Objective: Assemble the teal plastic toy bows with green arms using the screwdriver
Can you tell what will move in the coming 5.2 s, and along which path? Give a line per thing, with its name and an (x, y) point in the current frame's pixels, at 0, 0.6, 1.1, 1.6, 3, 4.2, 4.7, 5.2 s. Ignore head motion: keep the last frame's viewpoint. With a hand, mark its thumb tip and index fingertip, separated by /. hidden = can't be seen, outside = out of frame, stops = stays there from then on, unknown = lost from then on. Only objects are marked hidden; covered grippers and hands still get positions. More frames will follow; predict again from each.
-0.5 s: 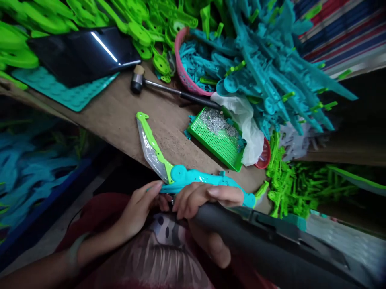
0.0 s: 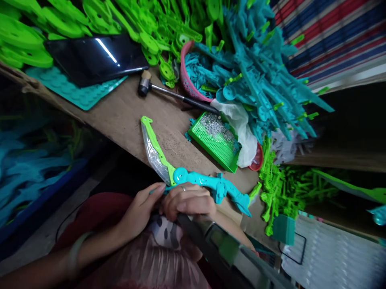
grey electric screwdriver: (226, 253) (333, 182) (337, 177) stops
teal toy bow with green arms: (219, 189) (219, 187) (226, 185) (213, 182) (214, 195) (213, 188) (213, 184) (211, 180)
small black-handled hammer: (175, 95) (175, 95) (175, 95) (166, 93) hidden (282, 217) (270, 192) (270, 192)
left hand: (168, 185)/(166, 200) (224, 200)/(228, 184) (223, 188)/(227, 176) (227, 205)/(231, 186) (212, 200)/(219, 193) (214, 198)/(225, 191) (217, 200)/(222, 189) (211, 192)/(219, 186)
right hand: (162, 227)/(169, 212) (292, 160)/(287, 154) (287, 216)/(288, 203) (180, 93)/(173, 91) unknown

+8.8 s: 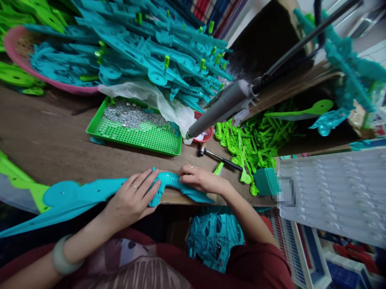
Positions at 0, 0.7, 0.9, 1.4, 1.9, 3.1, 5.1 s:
teal toy bow with green arms: (152, 186) (151, 187) (152, 186) (152, 187) (152, 186) (151, 167) hidden
left hand: (156, 197)/(162, 183) (155, 198)/(161, 183) (155, 198)/(161, 183) (155, 198)/(160, 182) (155, 199)/(160, 183) (167, 170)/(154, 161) unknown
right hand: (186, 182)/(182, 186) (185, 185)/(182, 187) (186, 186)/(184, 187) (187, 186)/(181, 186) (187, 188)/(182, 187) (215, 187)/(213, 176) unknown

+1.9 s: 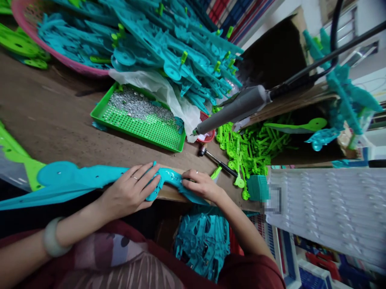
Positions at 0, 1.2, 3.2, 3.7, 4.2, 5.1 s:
teal toy bow with green arms: (151, 180) (155, 160) hidden hidden hidden hidden
left hand: (152, 192)/(159, 177) (170, 164)/(157, 154) unknown
right hand: (185, 185)/(180, 183) (215, 185)/(214, 175) unknown

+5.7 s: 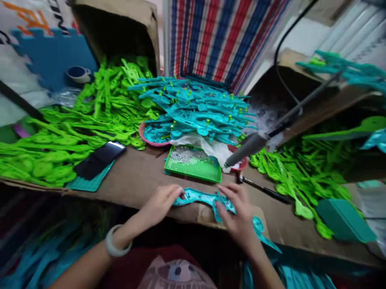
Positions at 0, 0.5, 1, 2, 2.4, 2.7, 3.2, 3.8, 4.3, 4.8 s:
teal bow half shell with wiring: (217, 202) (215, 202) (214, 202) (224, 209) stops
green plastic bow arm: hidden (90, 128) outside (185, 199) (186, 197) (187, 198) (174, 174) (182, 180) (168, 172) (180, 187)
left hand: (185, 189)/(187, 198) (96, 129)/(103, 132) (20, 73)/(52, 103) (184, 219)/(187, 201) (184, 218)/(187, 198) (183, 213)/(188, 202) (173, 188)/(173, 183) (170, 194)/(177, 184) (170, 192)/(174, 184) (179, 199)/(182, 184)

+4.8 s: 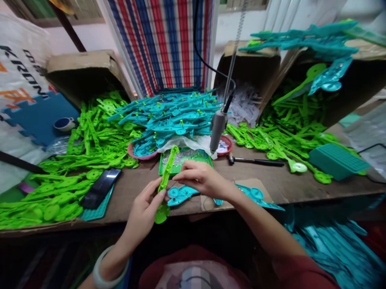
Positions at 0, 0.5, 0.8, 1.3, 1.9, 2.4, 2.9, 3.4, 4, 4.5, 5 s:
teal bow half shell with wiring: (220, 197) (220, 197) (220, 197) (220, 197) (220, 197) (220, 197) (220, 197) (214, 186) stops
green plastic bow arm: (165, 181) (177, 186) (180, 180) (182, 183) (192, 192) (195, 194) (140, 178) (163, 185) stops
left hand: (166, 190)/(168, 178) (179, 192)/(183, 189) (178, 191)/(182, 183) (181, 195)/(182, 187) (189, 201)/(195, 196) (191, 207)/(198, 198) (151, 178)/(150, 182) (167, 184)/(166, 190) (165, 195)/(169, 192) (167, 192)/(168, 195) (168, 194)/(173, 197)
right hand: (178, 181)/(172, 183) (183, 180)/(185, 184) (183, 183)/(182, 185) (187, 187)/(183, 187) (197, 195)/(193, 194) (193, 198)/(195, 189) (164, 191)/(164, 174) (189, 190)/(188, 192) (170, 202)/(171, 201) (180, 194)/(179, 196) (181, 195)/(181, 198)

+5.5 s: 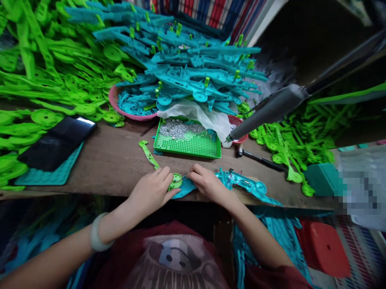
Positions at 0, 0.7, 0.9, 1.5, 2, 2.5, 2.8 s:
left hand: (178, 187)/(169, 184) (190, 192)/(189, 184) (190, 192)/(189, 187) (191, 192)/(189, 189) (192, 191)/(190, 190) (197, 189)/(195, 185) (199, 188)/(198, 189)
right hand: (191, 180)/(188, 182) (197, 179)/(194, 181) (197, 179)/(193, 184) (196, 178)/(192, 182) (200, 181)/(192, 181) (205, 178)/(203, 180) (205, 179)/(204, 182)

